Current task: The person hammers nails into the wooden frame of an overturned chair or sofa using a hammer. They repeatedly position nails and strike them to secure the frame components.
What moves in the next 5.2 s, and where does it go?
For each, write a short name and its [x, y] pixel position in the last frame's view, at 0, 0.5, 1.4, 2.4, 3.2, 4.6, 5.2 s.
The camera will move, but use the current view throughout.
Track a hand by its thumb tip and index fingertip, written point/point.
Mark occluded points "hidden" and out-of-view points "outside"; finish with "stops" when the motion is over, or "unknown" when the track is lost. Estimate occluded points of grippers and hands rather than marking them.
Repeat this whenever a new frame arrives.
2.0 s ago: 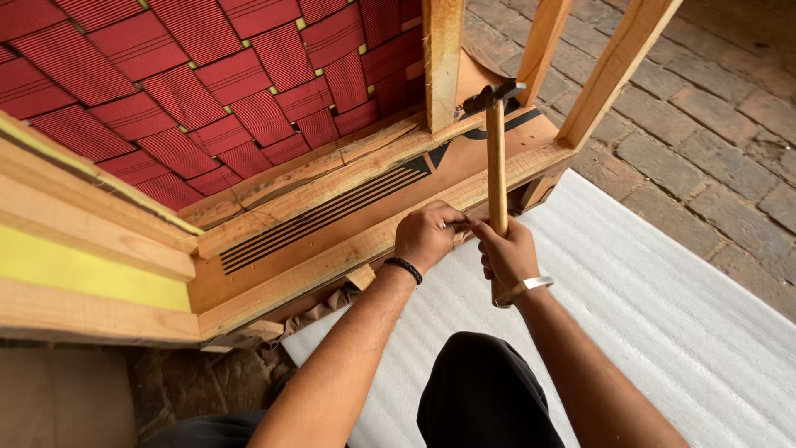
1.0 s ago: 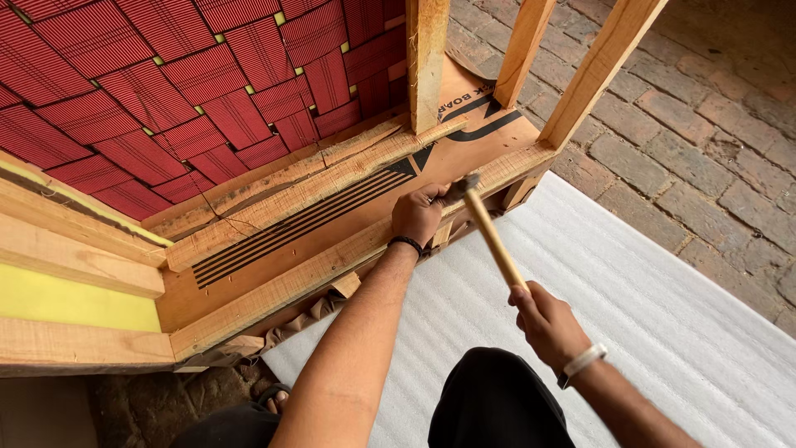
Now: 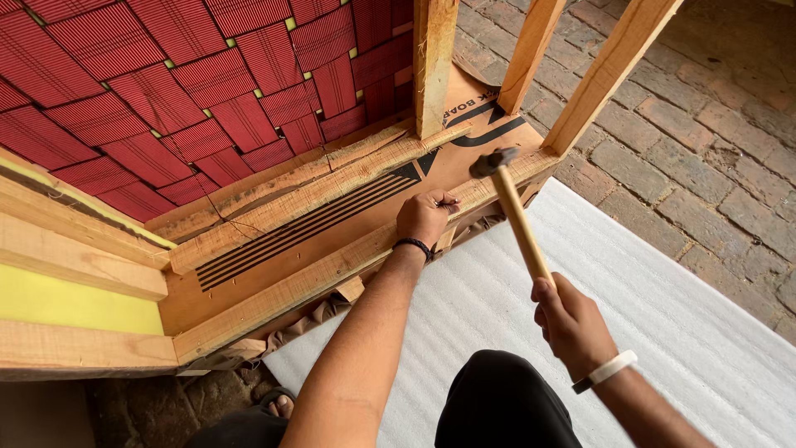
wooden-handled hammer: [519, 221] [500, 235] [526, 234] [546, 201] [503, 234] [495, 247] [481, 235]
left hand: [454, 205]/[458, 202] [436, 209]/[453, 203] [379, 219]/[388, 210] [378, 219]/[382, 219] [379, 220]/[385, 223] [379, 218]/[382, 222] [366, 219]/[366, 208]
right hand: [537, 273]/[532, 302] [528, 283]/[533, 311] [550, 265]/[545, 296] [574, 261]/[567, 284] [526, 268]/[532, 298] [532, 240]/[534, 280] [499, 269]/[512, 305]

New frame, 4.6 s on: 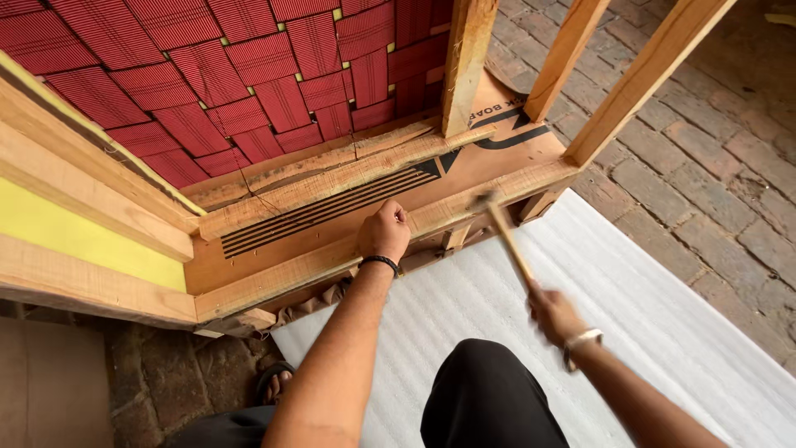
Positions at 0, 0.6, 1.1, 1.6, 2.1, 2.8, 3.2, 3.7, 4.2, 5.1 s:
wooden-handled hammer: [511, 249] [497, 238] [507, 238] [595, 236] [617, 238] [609, 212] [618, 205] [612, 210] [605, 221] outside
bunch of nails: hidden hidden [445, 223] [512, 219] hidden hidden hidden hidden [487, 177] [487, 180]
left hand: [400, 212]/[402, 216] [388, 211]/[388, 201] [441, 196]/[446, 197] [524, 190]/[529, 194] [560, 165]/[557, 163] [573, 170]/[572, 170] [574, 169]/[574, 168] [573, 170]/[571, 170] [502, 167]/[499, 174] [509, 170]/[506, 173]
right hand: [548, 246]/[547, 285] [512, 273]/[521, 310] [524, 264]/[532, 301] [604, 266]/[592, 305] [629, 272]/[606, 302] [616, 258]/[601, 278] [628, 253]/[614, 278] [624, 248]/[613, 272] [614, 257]/[605, 286] [731, 194]/[697, 199]

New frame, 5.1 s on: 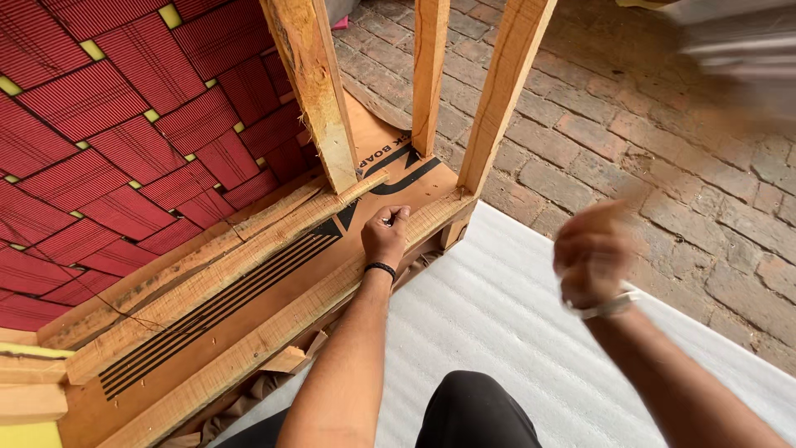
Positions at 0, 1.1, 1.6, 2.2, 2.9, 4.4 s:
wooden-handled hammer: [672, 156] [489, 248] [513, 235] [538, 178] [727, 218] [356, 276]
bunch of nails: [387, 221] hidden [390, 224] [392, 223] [393, 223] [171, 364]
left hand: [404, 208]/[404, 210] [413, 212]/[412, 214] [412, 214]/[411, 216] [410, 213]/[410, 215] [413, 214]/[413, 216] [149, 339]/[153, 334]
right hand: [576, 218]/[557, 221] [513, 267]/[518, 297] [537, 251]/[532, 287] [571, 227]/[551, 262] [684, 225]/[623, 242] [375, 292]/[397, 323]

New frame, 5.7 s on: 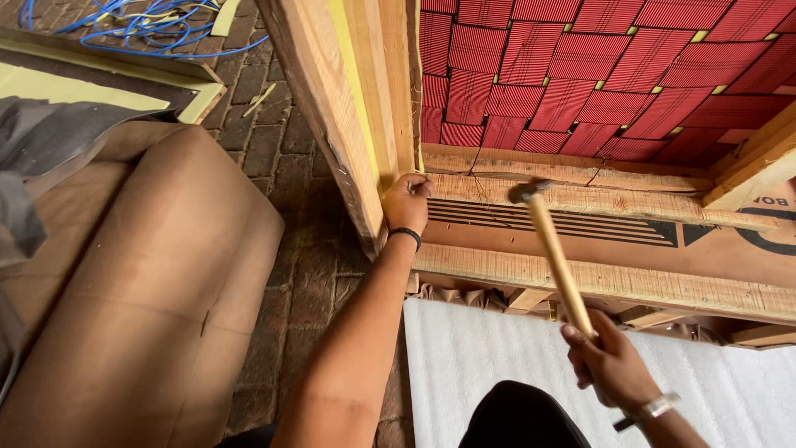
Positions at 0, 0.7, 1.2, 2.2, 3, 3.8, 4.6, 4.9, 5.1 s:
wooden-handled hammer: [558, 265] [484, 216] [482, 207] [514, 198] [440, 214] [633, 224] [532, 176] [462, 224] [562, 159]
left hand: [426, 182]/[424, 181] [429, 176]/[429, 172] [433, 178]/[431, 174] [434, 197]/[434, 191] [379, 171]/[357, 182] [381, 174]/[363, 169] [384, 173]/[365, 188] stops
right hand: [565, 330]/[567, 328] [503, 273]/[495, 290] [499, 259]/[495, 285] [530, 263]/[514, 281] [457, 249]/[457, 280] [551, 293]/[508, 292] [511, 264]/[505, 281] [474, 265]/[468, 295] [546, 264]/[518, 280]

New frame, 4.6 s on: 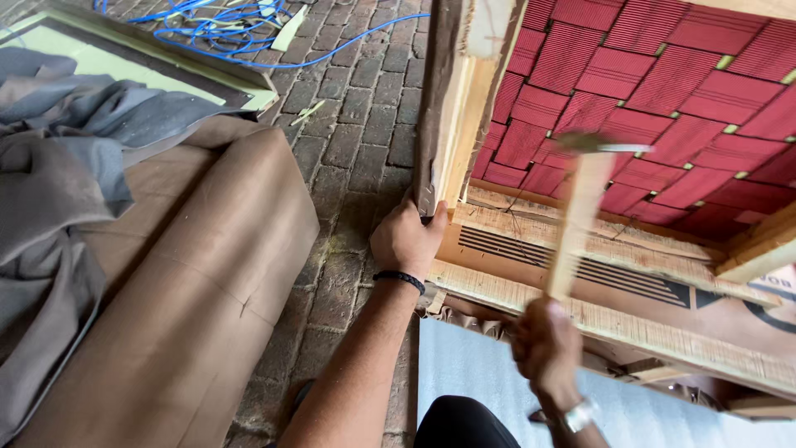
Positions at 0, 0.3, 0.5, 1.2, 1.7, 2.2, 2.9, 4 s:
wooden-handled hammer: [573, 230] [500, 262] [610, 221] [515, 245] [516, 238] [558, 238] [519, 255] [554, 285]
left hand: [443, 205]/[421, 215] [441, 203]/[420, 212] [442, 202]/[418, 211] [441, 204]/[418, 211] [445, 204]/[421, 209] [444, 202]/[422, 205] [435, 261]/[422, 257] [513, 221]/[514, 220]
right hand: [543, 306]/[537, 321] [505, 302]/[496, 329] [584, 311]/[554, 322] [511, 275]/[507, 311] [528, 274]/[513, 304] [587, 261]/[557, 286] [529, 293]/[521, 324] [568, 340]/[549, 358]

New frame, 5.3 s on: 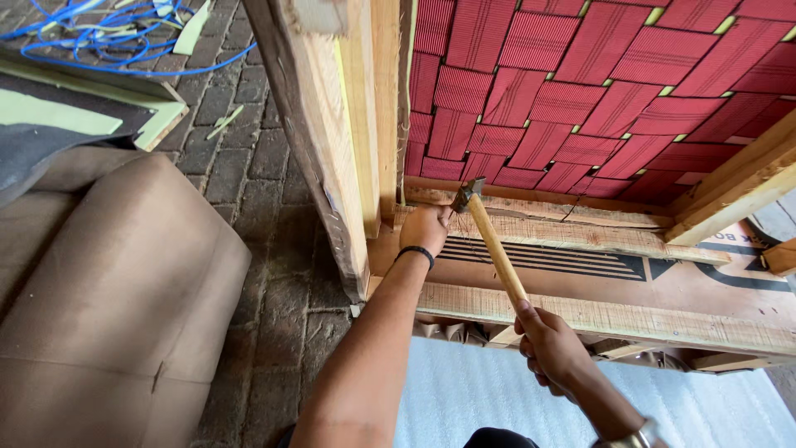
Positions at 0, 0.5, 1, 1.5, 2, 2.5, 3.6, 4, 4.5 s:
wooden-handled hammer: [499, 258] [500, 255] [487, 251] [486, 249] [477, 256] [503, 242] [640, 241] [639, 239] [526, 262]
left hand: [444, 214]/[446, 224] [409, 268]/[415, 264] stops
right hand: [524, 306]/[521, 340] [530, 300]/[521, 335] [511, 293]/[507, 327] [514, 294]/[506, 319] [498, 295]/[496, 328] [527, 277]/[517, 310] [516, 285]/[511, 311] [633, 338]/[591, 326] [553, 325]/[531, 346]

